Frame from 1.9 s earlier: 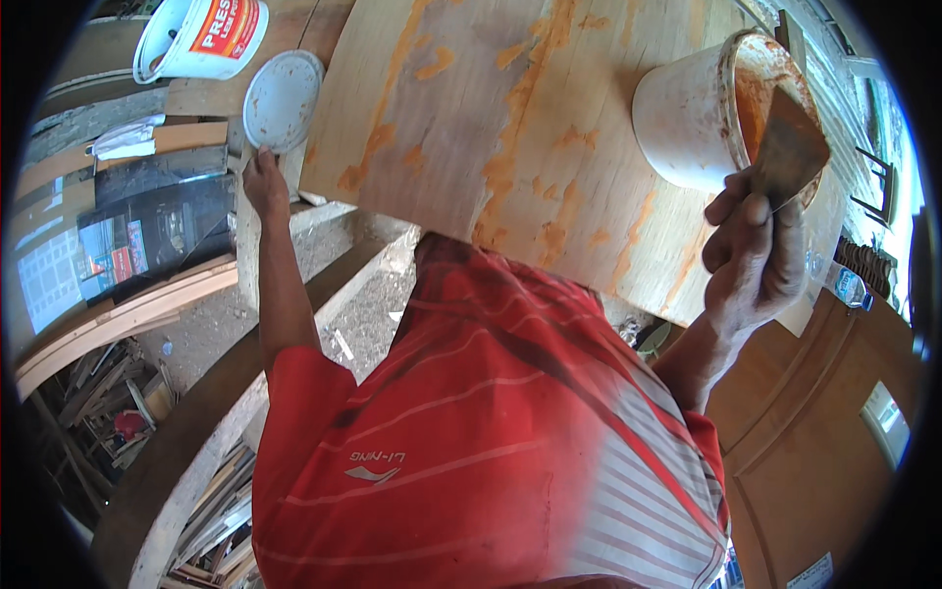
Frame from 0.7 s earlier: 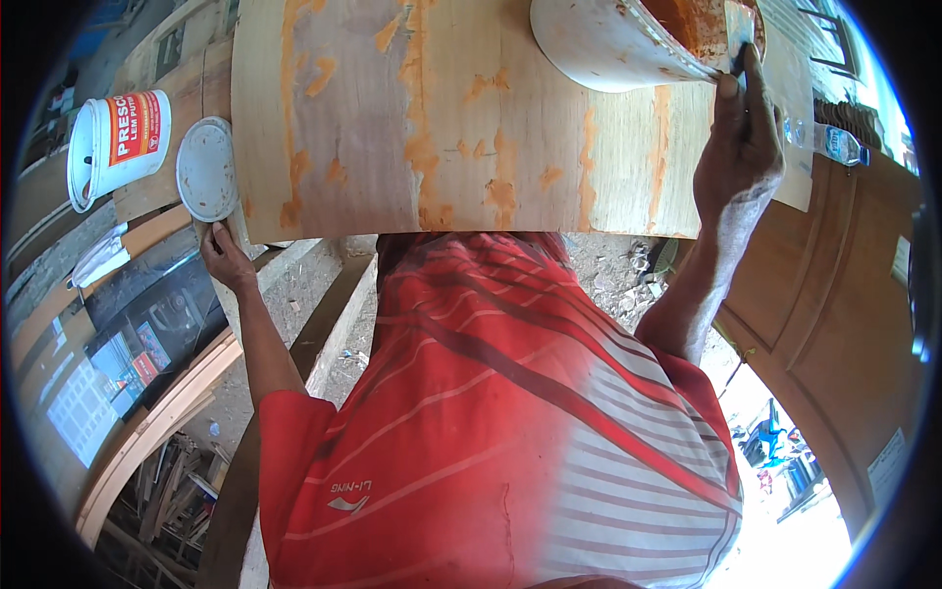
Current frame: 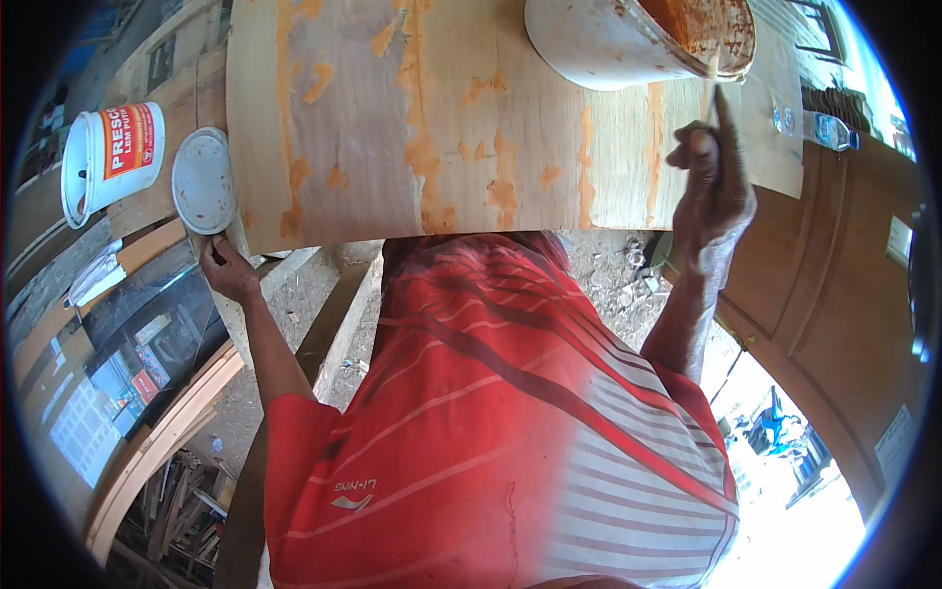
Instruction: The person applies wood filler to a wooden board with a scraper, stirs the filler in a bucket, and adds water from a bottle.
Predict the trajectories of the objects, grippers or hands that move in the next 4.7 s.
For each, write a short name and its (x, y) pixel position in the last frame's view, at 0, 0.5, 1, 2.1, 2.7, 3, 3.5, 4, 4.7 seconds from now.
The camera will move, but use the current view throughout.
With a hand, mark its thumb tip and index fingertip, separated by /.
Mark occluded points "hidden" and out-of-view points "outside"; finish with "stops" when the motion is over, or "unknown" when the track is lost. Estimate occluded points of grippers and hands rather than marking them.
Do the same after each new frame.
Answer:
metal scraper with dark handle: (709, 91) (593, 235) (580, 231) (539, 211) (594, 226) (579, 240) (577, 250) (581, 239) (629, 180)
round white plastic lid: (205, 180) (207, 174) (205, 171) (203, 170) (202, 171) (200, 166) (196, 159) (111, 191) (87, 158)
left hand: (217, 236)/(213, 238) (219, 234)/(214, 233) (222, 227)/(216, 224) (223, 221)/(216, 218) (221, 220)/(213, 220) (203, 219)/(207, 216) (187, 206)/(193, 199) (116, 256)/(117, 244) (79, 203)/(89, 201)
right hand: (701, 136)/(716, 95) (606, 264)/(608, 230) (596, 264)/(596, 236) (558, 251)/(557, 218) (594, 264)/(606, 233) (574, 278)/(592, 242) (572, 285)/(592, 249) (579, 267)/(594, 233) (625, 209)/(638, 172)

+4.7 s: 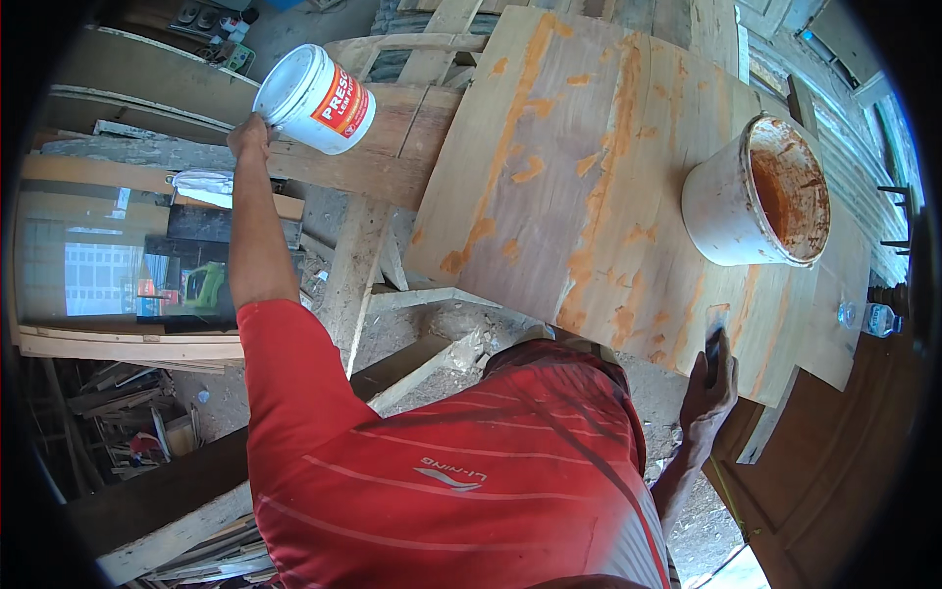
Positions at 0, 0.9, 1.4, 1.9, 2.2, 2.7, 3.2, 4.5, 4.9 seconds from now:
metal scraper with dark handle: (715, 336) (799, 255) (779, 282) (805, 268) (782, 366) (774, 419) hidden hidden hidden
round white plastic lid: (287, 85) (430, 153) (536, 216) stops
white bucket of orange filler: (758, 194) (758, 194) (758, 194) (763, 208) (733, 307) (728, 360) (741, 346) (739, 354) (742, 358)
left hand: (255, 113)/(263, 120) (376, 134)/(381, 124) (755, 175)/(729, 108) (731, 171)/(733, 119) (738, 265)/(773, 233) (767, 365)/(807, 356) (793, 351)/(818, 333) (799, 367)/(822, 356) (797, 371)/(821, 363)
right hand: (705, 358)/(724, 331) (775, 292)/(805, 259) (748, 323)/(777, 289) (791, 319)/(805, 290) (779, 406)/(791, 385) (745, 448)/(756, 426) (769, 364)/(776, 355) (736, 384)/(732, 381) (752, 359)/(750, 351)

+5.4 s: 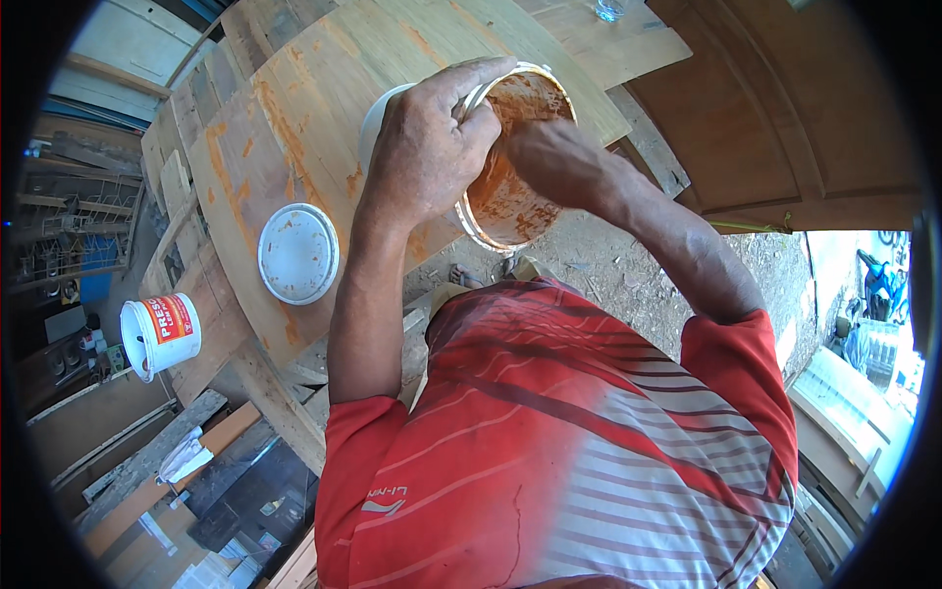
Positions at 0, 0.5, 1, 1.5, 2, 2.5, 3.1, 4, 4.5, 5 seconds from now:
metal scraper with dark handle: hidden hidden hidden hidden (391, 168) (382, 128) (439, 159) (435, 197) (434, 219) (414, 164)
white bucket of orange filler: (486, 155) (483, 161) (462, 165) (437, 182) (378, 177) (382, 157) (400, 168) (424, 191) (415, 191) (367, 171)
left hand: (479, 108)/(503, 63) (466, 135)/(490, 85) (426, 160)/(423, 103) (388, 203)/(376, 149) (294, 196)/(291, 169) (300, 151)/(304, 141) (361, 208)/(329, 172) (443, 257)/(387, 217) (396, 253)/(349, 213) (285, 202)/(272, 176)
right hand: (522, 160)/(519, 161) (522, 161)/(529, 161) (497, 186)/(501, 190) (469, 221)/(466, 223) (441, 193)/(434, 181) (444, 140)/(431, 122) (481, 175)/(483, 173) (483, 224)/(487, 228) (475, 227)/(466, 220) (450, 190)/(439, 163)

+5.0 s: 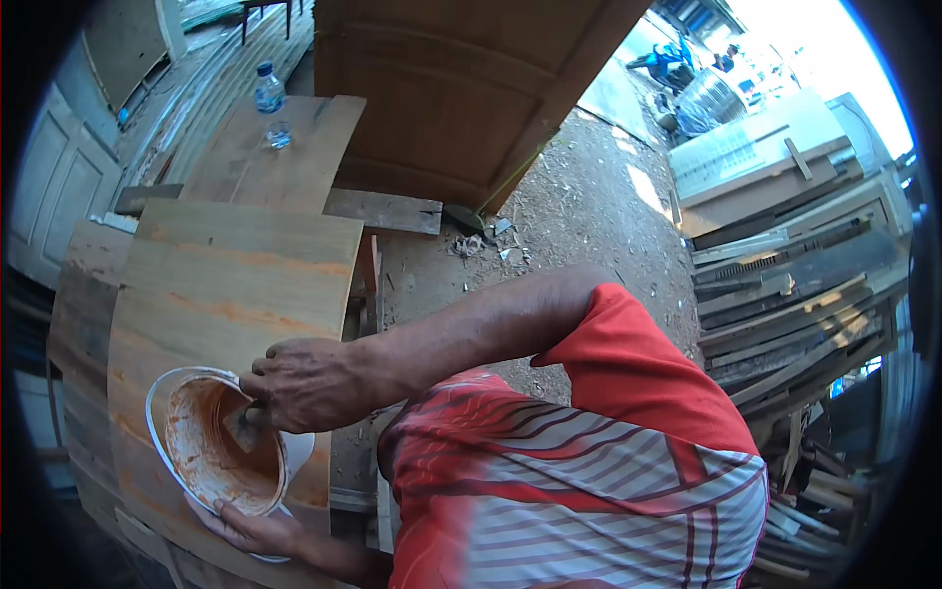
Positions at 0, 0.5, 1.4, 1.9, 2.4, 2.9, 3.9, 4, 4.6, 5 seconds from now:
metal scraper with dark handle: (247, 424) (265, 419) (243, 418) (175, 383) (226, 398) (288, 440) (283, 398) (299, 361) (368, 166) (427, 136)
white bucket of orange filler: (233, 445) (230, 435) (227, 413) (228, 416) (234, 426) (243, 438) (226, 435) (222, 427) (207, 399) (207, 399)
left hand: (212, 505)/(189, 492) (193, 491)/(175, 475) (197, 479)/(181, 456) (202, 474)/(179, 454) (224, 490)/(192, 478) (252, 506)/(217, 506) (220, 498)/(188, 492) (217, 490)/(187, 487) (281, 222)/(244, 212) (299, 120)/(235, 131)
right hand: (281, 420)/(260, 408) (320, 401)/(289, 407) (267, 398)/(275, 394) (200, 373)/(206, 355) (247, 375)/(237, 373) (312, 421)/(298, 422) (331, 365)/(290, 379) (353, 316)/(305, 339) (395, 162)/(383, 153) (442, 157)/(437, 155)

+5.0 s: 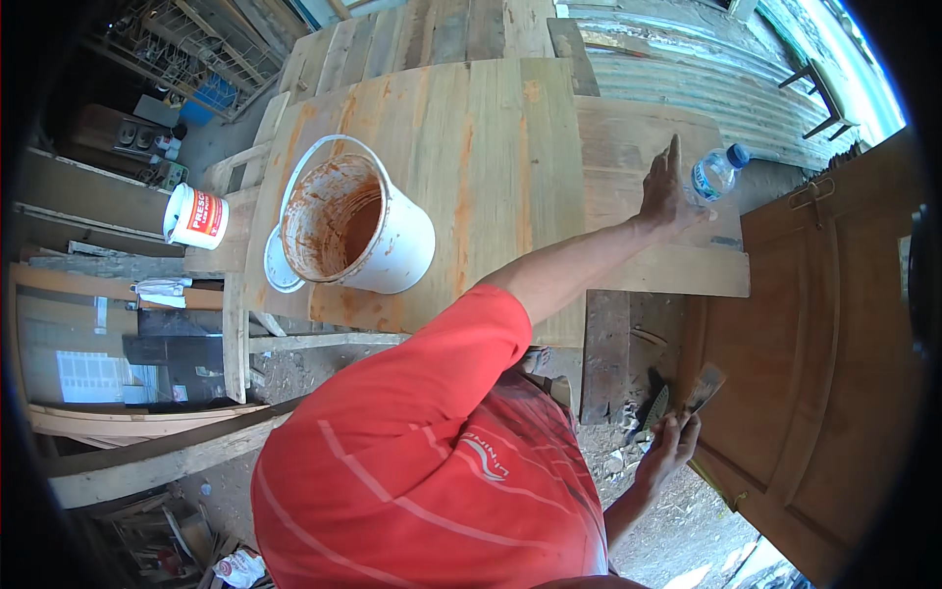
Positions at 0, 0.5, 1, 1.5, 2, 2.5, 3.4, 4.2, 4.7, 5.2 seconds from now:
metal scraper with dark handle: (702, 393) (751, 384) (619, 283) (427, 294) (387, 292) (412, 267) (520, 253) stops
clear water bottle with blue label: (711, 178) (710, 248) (528, 328) (397, 345) (365, 339) (341, 336) (265, 271) (255, 252) (260, 246) (263, 242)
blue bottle cap: (737, 155) (758, 229) (534, 318) (338, 315) (304, 319) (343, 293) (467, 271) stops
left hand: (705, 218)/(667, 138) (696, 286)/(696, 232) (520, 358)/(516, 293) (398, 387)/(424, 341) (373, 379)/(394, 331) (350, 381)/(368, 321) (283, 320)/(271, 266) (269, 302)/(259, 261) (265, 294)/(255, 253) (263, 290)/(255, 248)
right hand: (675, 417)/(681, 408) (716, 395)/(721, 392) (544, 330)/(596, 296) (401, 344)/(418, 308) (378, 351)/(374, 311) (386, 321)/(392, 272) (499, 277)/(505, 270) stops

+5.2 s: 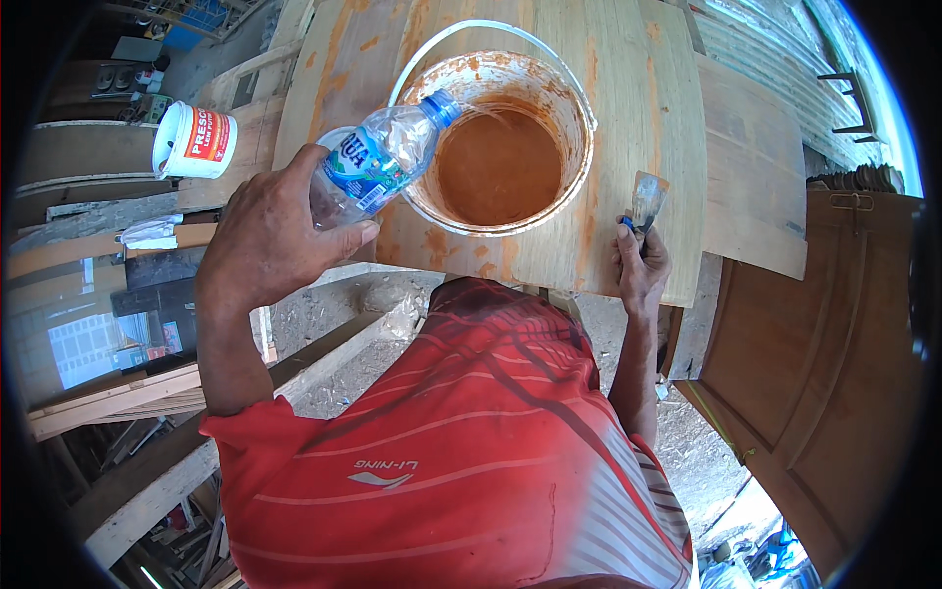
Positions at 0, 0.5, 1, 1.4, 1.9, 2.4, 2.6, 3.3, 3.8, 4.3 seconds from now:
metal scraper with dark handle: (646, 203) (645, 203) (645, 202) (689, 186) (673, 220) (718, 261) (723, 302) (734, 322) (770, 308) (810, 302)
clear water bottle with blue label: (374, 163) (374, 163) (372, 169) (381, 182) (533, 288) (609, 300) (628, 310) (653, 336) (688, 324) (723, 307)
blue bottle cap: (626, 222) (625, 222) (625, 222) (654, 210) (644, 263) (696, 308) (710, 334) (710, 355) (745, 335) (777, 325)
left hand: (354, 237)/(329, 171) (367, 234)/(327, 179) (361, 242)/(330, 179) (392, 266)/(361, 183) (510, 357)/(510, 250) (585, 351)/(597, 270) (607, 347)/(625, 281) (632, 363)/(652, 309) (669, 346)/(685, 298) (704, 325)/(721, 278)
right hand: (623, 227)/(622, 219) (622, 227)/(622, 220) (623, 226)/(622, 221) (651, 214)/(654, 198) (638, 301)/(645, 255) (695, 329)/(705, 299) (705, 352)/(721, 324) (703, 367)/(718, 343) (741, 339)/(745, 332) (778, 316)/(782, 308)

